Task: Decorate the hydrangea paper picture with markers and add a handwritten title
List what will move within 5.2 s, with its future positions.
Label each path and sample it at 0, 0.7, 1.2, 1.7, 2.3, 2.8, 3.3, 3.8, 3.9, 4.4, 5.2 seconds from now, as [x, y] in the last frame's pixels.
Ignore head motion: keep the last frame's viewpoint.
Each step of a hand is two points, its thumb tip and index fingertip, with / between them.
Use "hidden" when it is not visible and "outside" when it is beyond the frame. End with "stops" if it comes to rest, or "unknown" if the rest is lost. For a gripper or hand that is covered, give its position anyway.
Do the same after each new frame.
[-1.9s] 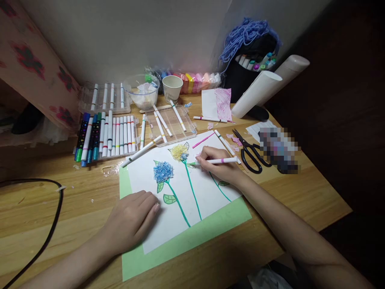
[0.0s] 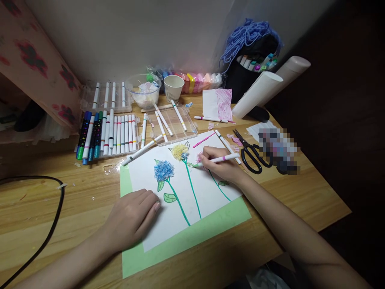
white marker with green tip and pink band: [219, 159] [217, 162] [217, 162] [218, 160] [221, 160] [219, 158] [209, 150] [209, 150] [209, 150] [211, 151] [212, 148]
right hand: [199, 157]/[209, 166] [196, 160]/[204, 167] [195, 161]/[203, 167] [199, 158]/[208, 167] [200, 159]/[210, 167] [199, 155]/[202, 158] [201, 152]/[195, 148] [202, 153]/[195, 148] [202, 152]/[195, 147] [203, 151]/[196, 147] [205, 149]/[198, 146]

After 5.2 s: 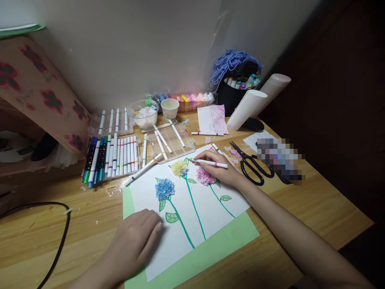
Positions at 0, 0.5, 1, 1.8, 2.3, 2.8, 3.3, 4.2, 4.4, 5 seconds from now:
white marker with green tip and pink band: [209, 163] [210, 163] [212, 165] [211, 163] [209, 165] [195, 163] [188, 162] [188, 156] stops
right hand: [203, 164]/[196, 162] [202, 165]/[196, 162] [203, 168]/[196, 165] [203, 166]/[196, 163] [201, 167]/[195, 165] [184, 166]/[180, 168] [180, 166]/[177, 169] [179, 164]/[177, 166] stops

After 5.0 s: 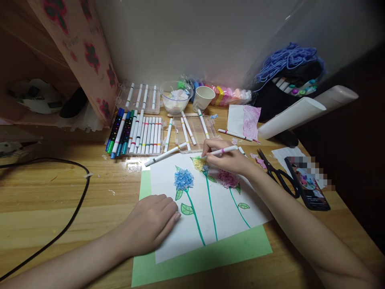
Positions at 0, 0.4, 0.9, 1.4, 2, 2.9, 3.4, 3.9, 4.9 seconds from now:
white marker with green tip and pink band: [220, 152] [219, 151] [218, 151] [219, 149] [218, 148] [219, 149] [256, 152] [298, 206] [264, 177]
small white marker cap: hidden hidden hidden hidden hidden hidden [176, 211] [201, 209] [227, 217]
left hand: [177, 214]/[171, 221] [177, 214]/[172, 221] [177, 215]/[172, 221] [178, 214]/[172, 221] [177, 214]/[172, 221] [177, 215]/[172, 222] [178, 214]/[171, 219] [209, 215]/[194, 217] [230, 215]/[226, 222]
right hand: [207, 156]/[207, 159] [206, 156]/[206, 159] [206, 157]/[205, 159] [205, 155]/[205, 158] [204, 154]/[203, 156] [205, 155]/[203, 157] [244, 146]/[240, 147] [289, 198]/[272, 199] [253, 174]/[250, 173]

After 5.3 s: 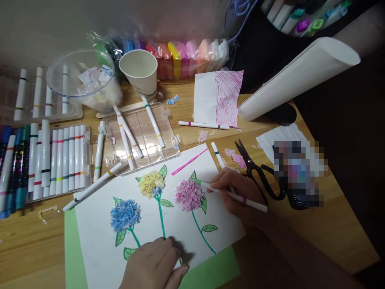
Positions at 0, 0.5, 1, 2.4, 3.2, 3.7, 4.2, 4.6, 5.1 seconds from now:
white marker with green tip and pink band: [235, 197] [232, 199] [236, 195] [241, 193] [237, 194] [235, 192] [245, 231] [217, 256] [202, 240]
small white marker cap: [180, 261] [181, 261] [180, 261] [180, 261] [181, 261] [181, 260] [161, 263] [168, 247] hidden
left hand: [181, 261]/[179, 263] [180, 261]/[179, 262] [180, 261]/[179, 260] [180, 260]/[178, 264] [181, 260]/[179, 262] [180, 261]/[179, 263] [167, 273]/[169, 267] [176, 259]/[170, 249] [173, 272]/[165, 262]
right hand: [220, 193]/[215, 191] [220, 195]/[213, 193] [220, 191]/[216, 190] [227, 189]/[224, 191] [222, 191]/[219, 190] [222, 188]/[218, 186] [248, 217]/[237, 231] [213, 261]/[204, 261] [190, 238]/[188, 227]

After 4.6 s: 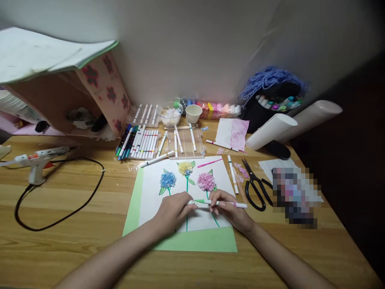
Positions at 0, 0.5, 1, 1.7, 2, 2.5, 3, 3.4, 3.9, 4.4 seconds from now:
white marker with green tip and pink band: [221, 203] [213, 202] [212, 205] [216, 214] [213, 215] [213, 235] [209, 223] [207, 220] [212, 228] [130, 145]
small white marker cap: [191, 202] hidden hidden [184, 201] [184, 205] [184, 219] [181, 213] [182, 215] [187, 233] hidden
left hand: [196, 204]/[190, 209] [191, 219]/[184, 218] [187, 218]/[180, 218] [183, 205]/[183, 204] [185, 209]/[185, 209] [185, 222]/[180, 226] [181, 215]/[182, 221] [184, 219]/[179, 219] [190, 237]/[184, 242] [126, 161]/[131, 164]
right hand: [219, 204]/[213, 207] [206, 197]/[205, 195] [205, 200]/[203, 197] [211, 211]/[208, 208] [205, 211]/[205, 211] [204, 227]/[197, 235] [199, 208]/[194, 215] [191, 215]/[189, 219] [200, 224]/[196, 232] [235, 189]/[222, 194]

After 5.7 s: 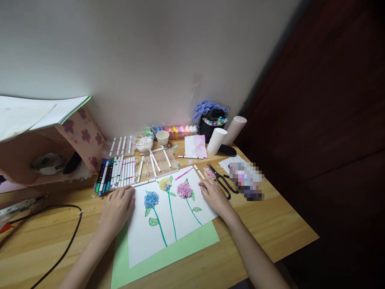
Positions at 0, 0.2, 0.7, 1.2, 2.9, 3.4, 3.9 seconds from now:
thin pink plastic craft stick: [183, 173] [184, 173] [186, 170] hidden [203, 175] stops
left hand: [133, 196]/[135, 190] [140, 194]/[142, 190] [142, 197]/[143, 195] stops
right hand: [202, 187]/[198, 186] [193, 177]/[187, 175] [191, 169]/[189, 169] [205, 169]/[202, 170] unknown

